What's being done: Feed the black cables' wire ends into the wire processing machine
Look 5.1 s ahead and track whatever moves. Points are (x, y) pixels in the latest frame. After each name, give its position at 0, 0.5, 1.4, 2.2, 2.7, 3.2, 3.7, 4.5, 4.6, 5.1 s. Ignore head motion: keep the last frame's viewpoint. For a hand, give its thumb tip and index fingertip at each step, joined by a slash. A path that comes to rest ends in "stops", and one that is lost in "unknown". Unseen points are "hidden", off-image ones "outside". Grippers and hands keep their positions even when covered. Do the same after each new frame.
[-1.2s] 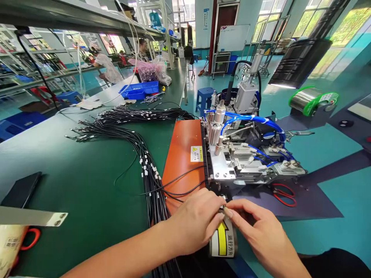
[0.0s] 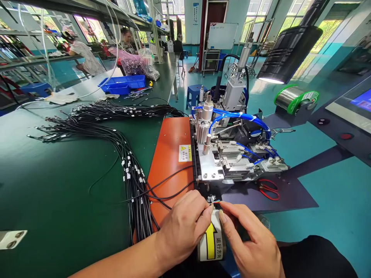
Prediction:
black cable with exposed wire ends: (213, 203) (213, 204) (215, 207) (215, 211) (215, 209) (216, 209) (216, 209) (211, 202) stops
left hand: (209, 209)/(209, 218) (209, 208)/(208, 218) (211, 213)/(209, 222) (209, 213)/(209, 221) (213, 217)/(207, 225) (214, 216)/(209, 225) (212, 216)/(210, 224) (202, 209)/(212, 206) (202, 208)/(211, 205) (200, 206)/(211, 202)
right hand: (225, 218)/(219, 207) (224, 222)/(218, 210) (222, 207)/(217, 206) (218, 210)/(218, 219) (222, 217)/(218, 221) (224, 209)/(218, 210) (223, 206)/(220, 213) (220, 196)/(217, 205) (219, 195)/(217, 204) (221, 193)/(216, 195)

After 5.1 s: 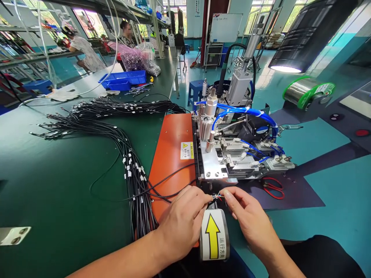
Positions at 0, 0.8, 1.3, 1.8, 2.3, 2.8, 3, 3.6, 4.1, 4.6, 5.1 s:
right hand: (225, 192)/(219, 194) (231, 197)/(227, 207) (224, 197)/(225, 209) (222, 193)/(219, 200) (221, 192)/(218, 199) (221, 192)/(218, 199) (221, 192)/(218, 199) (223, 191)/(220, 194) (222, 192)/(219, 199) (220, 191)/(218, 200) (223, 194)/(219, 204)

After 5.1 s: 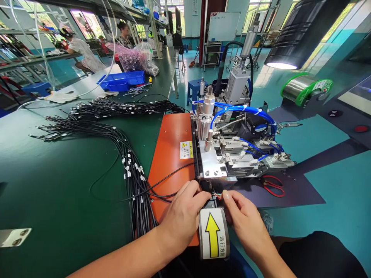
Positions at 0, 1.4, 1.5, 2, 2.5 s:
right hand: (222, 193)/(219, 202) (225, 200)/(217, 192) (224, 200)/(217, 192) (220, 191)/(219, 199) (219, 189)/(219, 199)

